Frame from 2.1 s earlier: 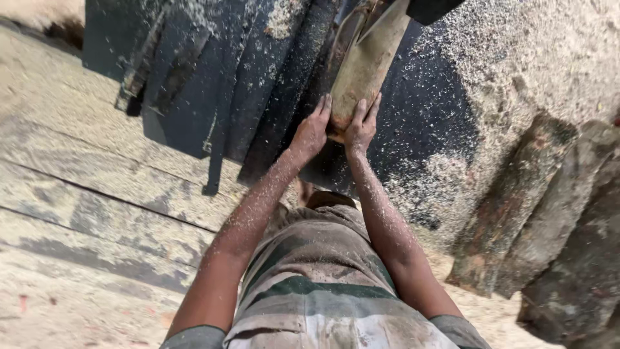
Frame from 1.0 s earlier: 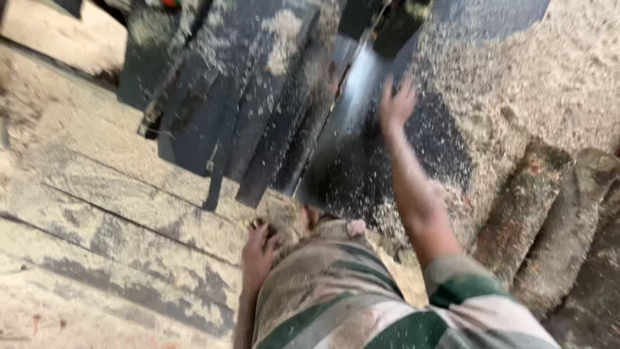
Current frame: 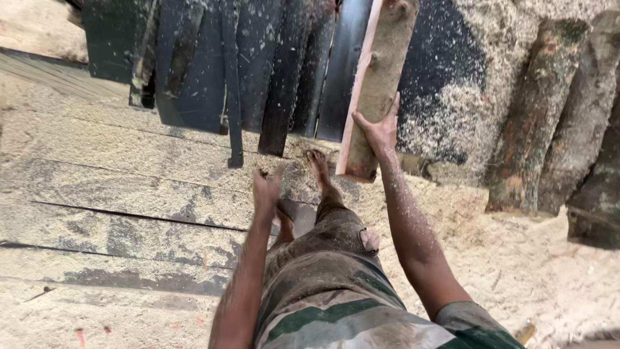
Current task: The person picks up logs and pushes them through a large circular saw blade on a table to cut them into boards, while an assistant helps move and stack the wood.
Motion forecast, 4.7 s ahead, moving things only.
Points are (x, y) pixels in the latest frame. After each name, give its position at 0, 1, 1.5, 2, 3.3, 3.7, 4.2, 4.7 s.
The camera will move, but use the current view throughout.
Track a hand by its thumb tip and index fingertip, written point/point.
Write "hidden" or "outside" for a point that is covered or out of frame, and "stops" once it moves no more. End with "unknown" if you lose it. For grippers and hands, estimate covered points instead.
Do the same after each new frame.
smooth tan log: (380, 82) (318, 88) (286, 103) (247, 131) hidden hidden hidden hidden
straight mossy log with rough bark: (533, 116) (533, 116) (533, 116) (533, 116) (533, 116) (533, 116) outside outside
left hand: (282, 167)/(263, 171) (295, 190)/(279, 167) (279, 196)/(274, 180) (254, 208)/(248, 199) (301, 328)/(295, 319) (313, 343)/(303, 345) (354, 266)/(345, 268) (463, 209)/(440, 199)
right hand: (353, 116)/(401, 94) (296, 112)/(341, 95) (274, 167)/(318, 143) (250, 191)/(284, 169) (325, 234)/(335, 198) (449, 210)/(471, 205) outside/(588, 243) (509, 245)/(511, 229)

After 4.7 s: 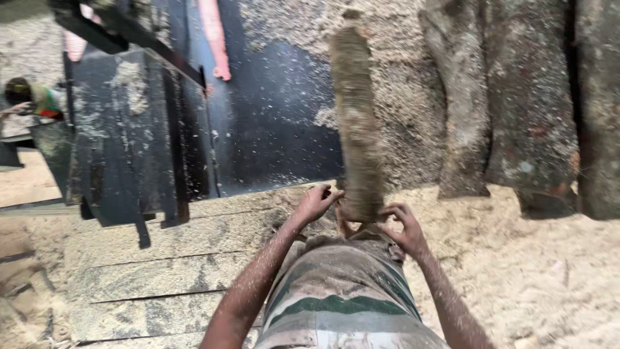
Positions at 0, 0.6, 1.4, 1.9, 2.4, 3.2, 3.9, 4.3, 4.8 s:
straight mossy log with rough bark: (356, 121) (330, 100) (271, 174) (283, 138) (285, 68) outside outside outside outside
left hand: (339, 199)/(329, 194) (349, 189)/(350, 185) (316, 268)/(302, 238) (319, 233)/(314, 223) (316, 167)/(303, 169) (309, 48)/(305, 63) (312, 10)/(297, 36) (295, 68)/(285, 72) (280, 162)/(277, 164)
right hand: (378, 223)/(384, 209) (339, 174)/(368, 145) (297, 249)/(327, 203) (303, 214)/(332, 183) (302, 154)/(330, 119) (298, 30)/(323, 18) (318, 0)/(318, 9) outside (340, 18)/outside

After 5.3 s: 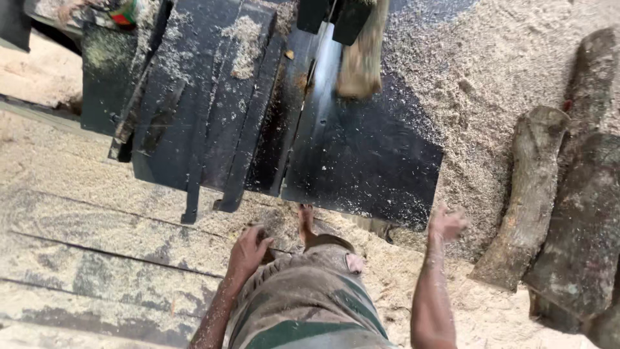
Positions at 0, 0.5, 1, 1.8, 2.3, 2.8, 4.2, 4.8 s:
straight mossy log with rough bark: (364, 44) (363, 139) (290, 232) (285, 165) (292, 133) (298, 132) hidden (305, 97)
dark metal saw guide plate: (254, 121) (254, 121) (254, 121) (254, 121) (254, 121) (254, 121) (212, 137) (236, 147)
left hand: (271, 242)/(262, 233) (293, 265)/(283, 248) (287, 333)/(273, 287) (283, 256)/(258, 216) (292, 191)/(268, 155) (263, 195)/(266, 174) (179, 214)/(201, 211) (215, 252)/(220, 258)
right hand: (444, 201)/(467, 209) (342, 187)/(383, 163) (276, 284)/(309, 257) (267, 214)/(302, 196) (280, 151)/(312, 141) (297, 175)/(307, 168) (278, 124)/(283, 125) (315, 157)/(313, 148)

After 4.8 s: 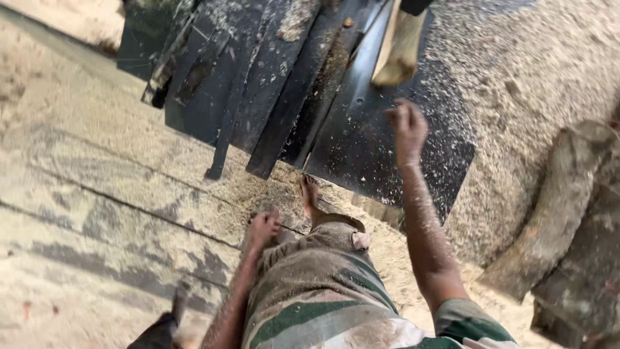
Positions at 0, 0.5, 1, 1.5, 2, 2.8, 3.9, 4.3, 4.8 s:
straight mossy log with rough bark: (401, 39) (375, 137) (342, 115) (352, 65) (359, 48) outside outside outside hidden
curved grey-green log: (554, 213) (554, 213) (554, 213) (554, 213) (554, 213) (554, 213) (583, 183) (596, 178) outside
left hand: (275, 208)/(276, 217) (315, 250)/(302, 224) (300, 199)/(297, 179) (314, 139)/(320, 117) (327, 122)/(330, 104) (334, 170)/(333, 157) (353, 249)/(342, 244) (373, 245)/(360, 238) (536, 167)/(521, 132)
right hand: (402, 105)/(398, 99) (348, 168)/(392, 152) (311, 143)/(354, 132) (329, 92)/(363, 83) (347, 105)/(353, 106) (435, 193)/(461, 188) (547, 258)/(538, 256) (547, 231)/(524, 236) (507, 198)/(491, 200)

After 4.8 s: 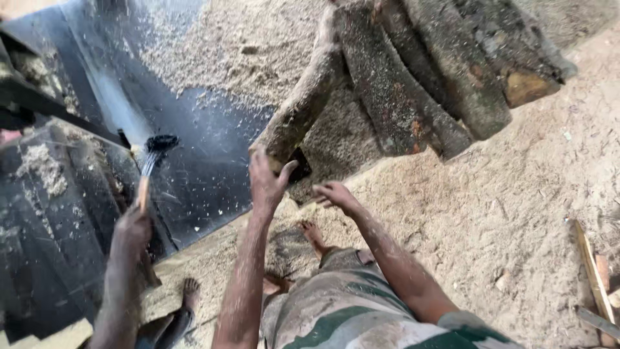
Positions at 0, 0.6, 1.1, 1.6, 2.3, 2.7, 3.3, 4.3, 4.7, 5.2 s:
curved grey-green log: (308, 92) (345, 88) (374, 147) (330, 167) (256, 227) (233, 273) (178, 329) (134, 254) (123, 231) (129, 210)
left hand: (292, 166)/(260, 149) (310, 156)/(286, 139) (404, 226)/(361, 217) (372, 231)/(370, 237) (314, 268)/(301, 264) (300, 299)/(293, 293) (288, 337)/(279, 325) (252, 274)/(242, 274) (229, 251)/(224, 255) (210, 219)/(205, 231)
right hand: (317, 186)/(317, 192) (393, 236)/(389, 240) (413, 205)/(397, 221) (381, 220)/(369, 231) (296, 267)/(310, 233) (291, 294)/(306, 257) (262, 341)/(276, 293) (216, 273)/(227, 246) (203, 242)/(215, 219) (210, 213)/(209, 193)

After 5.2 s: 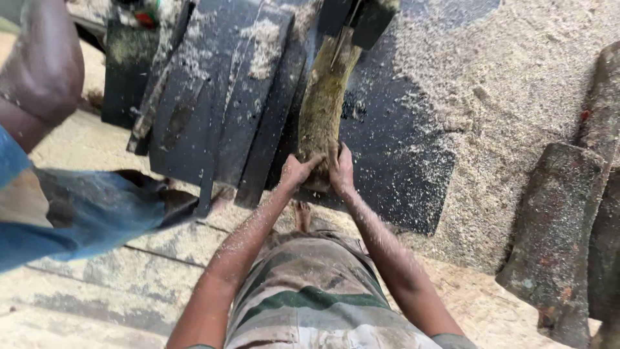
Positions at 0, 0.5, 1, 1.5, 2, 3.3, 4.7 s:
curved grey-green log: (323, 102) (321, 86) (328, 63) (341, 51) hidden (345, 159) (314, 94)
left hand: (322, 156)/(296, 156) (327, 140)/(292, 143) (332, 111)/(297, 112) (277, 187)/(270, 186) (253, 220)/(247, 219) (286, 271)/(267, 241) (310, 177)/(285, 145)
right hand: (325, 151)/(336, 134) (326, 137)/(335, 130) (337, 106)/(347, 102) (355, 66)/(355, 64) (400, 60)/(402, 60) (319, 204)/(359, 184) (308, 134)/(331, 127)

